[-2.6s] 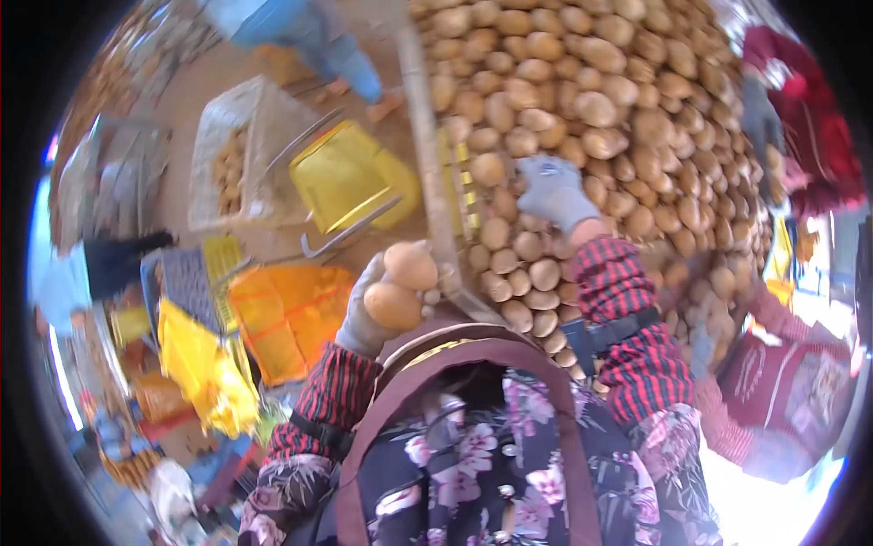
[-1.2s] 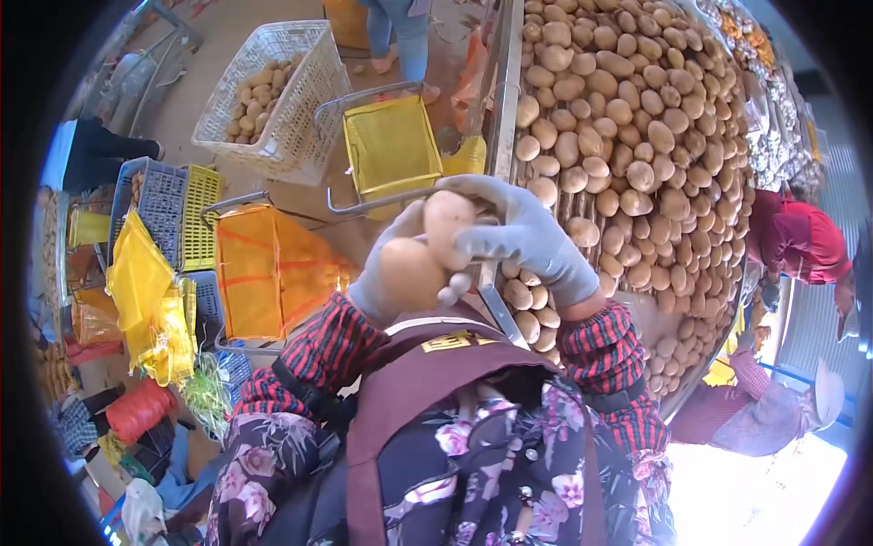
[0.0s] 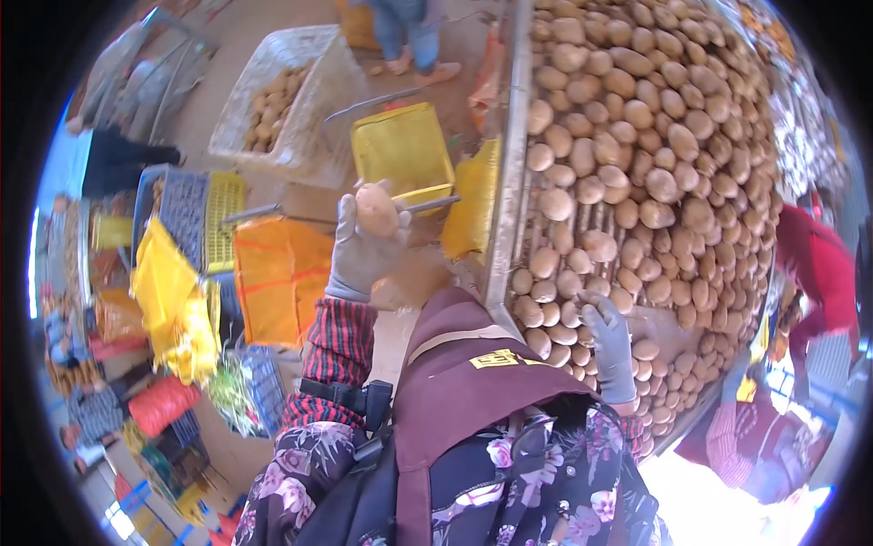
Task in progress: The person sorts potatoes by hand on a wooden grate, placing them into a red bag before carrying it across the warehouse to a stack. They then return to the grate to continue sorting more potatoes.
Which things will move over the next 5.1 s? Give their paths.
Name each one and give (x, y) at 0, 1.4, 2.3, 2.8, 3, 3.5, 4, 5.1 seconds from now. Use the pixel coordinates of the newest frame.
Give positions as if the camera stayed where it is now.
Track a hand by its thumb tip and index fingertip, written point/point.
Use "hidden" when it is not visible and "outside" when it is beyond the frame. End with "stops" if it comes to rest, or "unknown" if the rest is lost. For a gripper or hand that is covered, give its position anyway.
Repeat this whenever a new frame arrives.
tan potato: (375, 209) (575, 268) (640, 309) (608, 286) (596, 283) (563, 268) (419, 191) hidden
tan potato: hidden hidden (642, 301) (634, 271) (622, 264) (595, 235) (421, 164) hidden
tan potato: hidden hidden hidden (685, 336) (676, 341) (678, 298) (651, 330) hidden
left hand: (342, 201)/(379, 185) (590, 258)/(592, 253) (666, 297)/(663, 297) (633, 250)/(636, 272) (621, 241)/(627, 260) (578, 211)/(603, 232) (393, 165)/(429, 160) (441, 143)/(445, 130)
right hand: (585, 308)/(579, 296) (612, 300)/(630, 286) (658, 309)/(661, 299) (670, 337)/(689, 326) (666, 345)/(687, 329) (674, 311)/(694, 289) (669, 317)/(660, 280) (573, 295)/(602, 272)

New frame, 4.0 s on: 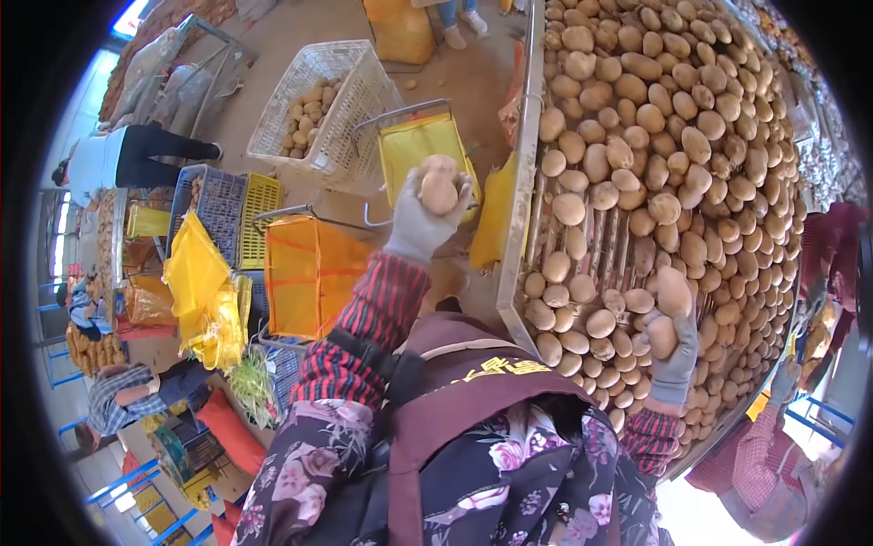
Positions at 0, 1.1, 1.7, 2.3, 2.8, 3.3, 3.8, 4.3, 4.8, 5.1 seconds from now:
round potato: hidden hidden (662, 236) (653, 273) (613, 231) (594, 206) (586, 212) (524, 219) (421, 167) hidden
round potato: hidden hidden (684, 252) (663, 284) (627, 219) (607, 186) (614, 192) (549, 182) (421, 153) hidden
tan potato: hidden hidden hidden hidden hidden (677, 182) (682, 262) (621, 220) (448, 170) hidden
left hand: (414, 169)/(447, 166) (456, 149)/(461, 137) (660, 225)/(670, 227) (680, 248)/(681, 264) (633, 188)/(650, 219) (605, 154)/(635, 180) (603, 157)/(648, 192) (523, 155)/(582, 180) (409, 155)/(437, 159) (579, 147)/(584, 129)
right hand: (679, 320)/(672, 284) (585, 299)/(613, 275) (686, 261)/(700, 242) (707, 269)/(693, 259) (700, 265)/(720, 252) (677, 183)/(684, 171) (688, 255)/(682, 234) (629, 225)/(619, 203) (595, 241)/(596, 227) (642, 215)/(667, 197)

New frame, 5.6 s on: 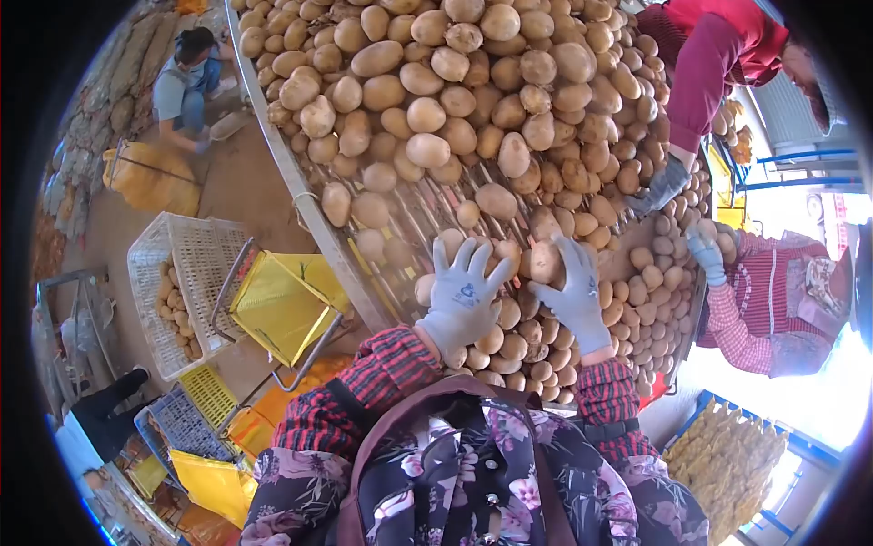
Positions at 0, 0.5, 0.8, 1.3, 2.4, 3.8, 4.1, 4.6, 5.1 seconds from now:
brown potato: (544, 262) (539, 245) (527, 254) (424, 290) (419, 330) (484, 406) (482, 401) (486, 405) (446, 396)
oval potato: (495, 202) (495, 202) (495, 202) (494, 200) (509, 291) (524, 382) (522, 372) (522, 371) (478, 355)
left hand: (496, 299)/(505, 260) (478, 226)/(484, 213) (487, 261)/(495, 247) (401, 246)/(421, 262) (411, 282)/(463, 253) (511, 386)/(532, 344) (514, 390)/(530, 346) (510, 388)/(532, 357) (445, 366)/(473, 346)
right hand: (535, 280)/(557, 236) (553, 259)/(555, 230) (523, 267)/(546, 235) (496, 215)/(495, 178) (525, 267)/(493, 246) (531, 351)/(528, 336) (547, 333)/(538, 312) (530, 340)/(514, 326) (562, 323)/(548, 306)

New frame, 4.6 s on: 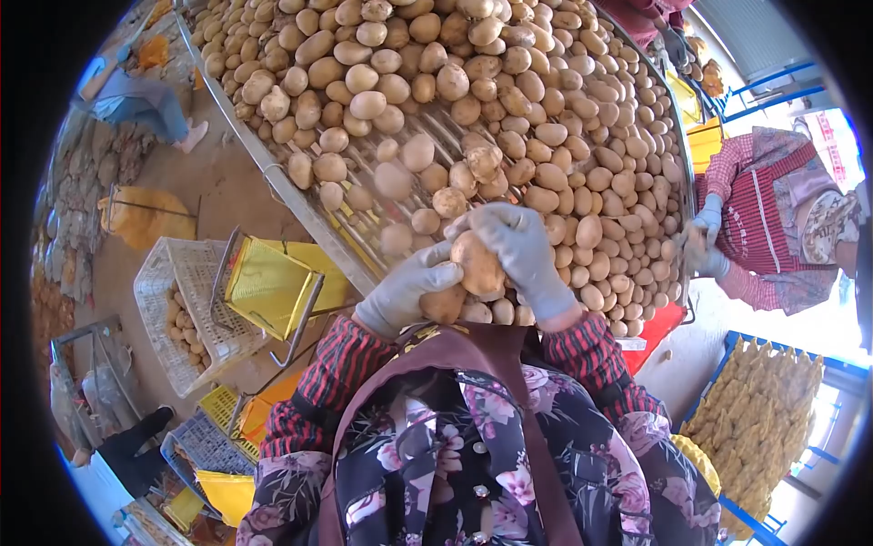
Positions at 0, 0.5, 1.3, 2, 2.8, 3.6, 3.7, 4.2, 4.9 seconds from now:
brown potato: (442, 300) (406, 306) hidden hidden hidden hidden hidden hidden hidden
oval potato: (477, 262) (424, 258) (236, 342) hidden hidden hidden hidden hidden hidden
oval potato: hidden hidden hidden hidden (437, 140) (386, 205) (392, 201) (416, 176) (342, 236)
tan potato: hidden hidden hidden hidden hidden (407, 172) (405, 163) (416, 138) (340, 190)
brown potato: hidden hidden hidden (455, 81) (455, 81) (455, 81) (451, 80) (452, 158) (384, 201)
tan potato: hidden hidden hidden hidden hidden hidden hidden (530, 88) (462, 158)
left hand: (455, 266)/(487, 249) (393, 265)/(427, 252) (218, 346)/(222, 334) (431, 163)/(430, 129) (423, 132)/(450, 117) (379, 152)/(422, 150) (374, 148)/(422, 142) (389, 128)/(436, 123) (310, 181)/(364, 157)
right hand: (474, 224)/(459, 218) (509, 208)/(495, 199) (447, 260)/(443, 256) (523, 192)/(533, 168) (474, 193)/(453, 168) (476, 97)/(491, 86) (451, 90)/(466, 73) (526, 93)/(541, 71) (487, 130)/(441, 135)

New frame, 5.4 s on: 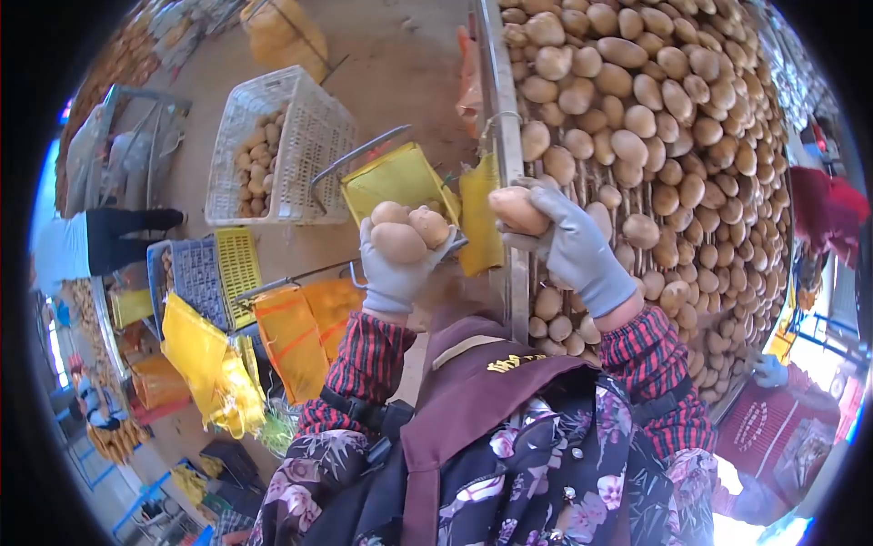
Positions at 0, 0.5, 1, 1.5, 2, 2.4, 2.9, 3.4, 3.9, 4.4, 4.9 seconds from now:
round potato: hidden hidden (668, 237) (574, 270) (552, 259) (534, 251) (437, 241) hidden hidden hidden hidden
tan potato: hidden hidden hidden hidden (584, 233) (552, 214) (443, 200) hidden hidden hidden hidden
tan potato: hidden hidden hidden hidden hidden (617, 213) (471, 218) hidden hidden hidden hidden
tan potato: hidden hidden hidden hidden hidden hidden hidden hidden (635, 181) (609, 221) (566, 234)
tan potato: hidden hidden hidden hidden hidden hidden hidden hidden hidden (688, 206) (592, 206)
left hand: (375, 212)/(410, 207) (487, 199)/(496, 192) (678, 245)/(676, 230) (573, 239)/(595, 250) (560, 207)/(587, 219) (530, 204)/(566, 213) (412, 194)/(465, 186) (560, 143)/(563, 132) (632, 196)/(635, 170) (612, 212)/(621, 217) (578, 184)/(597, 198)
right hand: (543, 188)/(516, 178) (588, 304)/(601, 269) (670, 286)/(695, 268) (637, 227)/(641, 217) (615, 190)/(629, 157) (619, 215)/(623, 193) (624, 243)/(623, 223) (649, 173)/(670, 147) (667, 235)/(676, 225) (686, 194)/(683, 195) (615, 179)/(627, 154)

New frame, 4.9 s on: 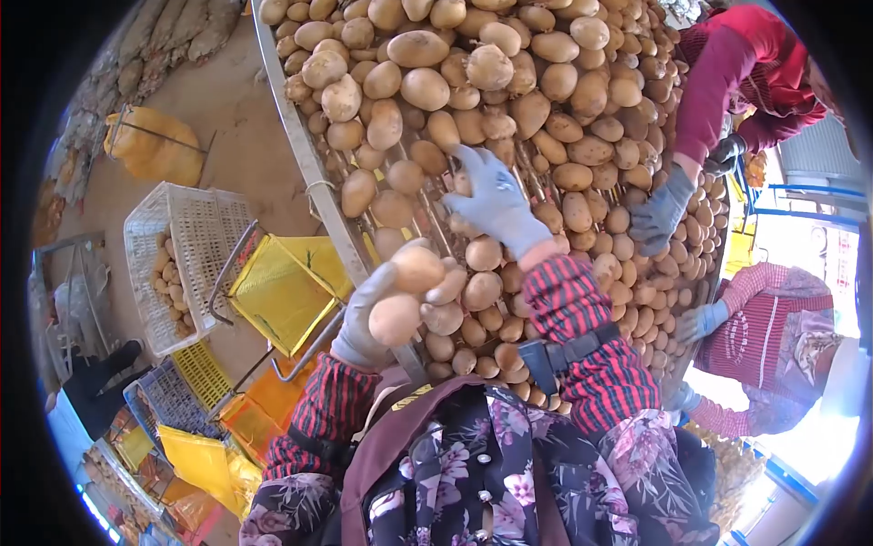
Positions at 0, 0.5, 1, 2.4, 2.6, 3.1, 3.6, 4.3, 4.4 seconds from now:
tan potato: (394, 318) (355, 329) (362, 346) hidden hidden hidden hidden hidden hidden
tan potato: (416, 269) (352, 277) (356, 294) hidden hidden hidden hidden hidden hidden
oval potato: hidden (480, 256) (528, 283) (562, 267) (521, 255) (451, 233) (412, 248) (297, 300) (272, 307)
tan potato: hidden hidden hidden (460, 197) (452, 286) (435, 285) (403, 303) (324, 334) (298, 336)
tan potato: hidden hidden hidden hidden hidden (555, 213) (510, 234) (334, 305) (314, 303)
left hand: (385, 262)/(425, 248) (317, 279)/(362, 255) (315, 296)/(368, 274) (462, 188)/(475, 180) (450, 228)/(488, 225) (414, 217)/(476, 224) (370, 244)/(433, 238) (296, 325)/(321, 283) (275, 319)/(294, 283)
right hand: (455, 195)/(463, 156) (489, 257)/(503, 230) (549, 280)/(520, 247) (596, 247)/(551, 243) (557, 226)/(527, 217) (574, 214)/(553, 180) (561, 214)/(510, 199) (343, 306)/(334, 271) (358, 245)/(351, 208)

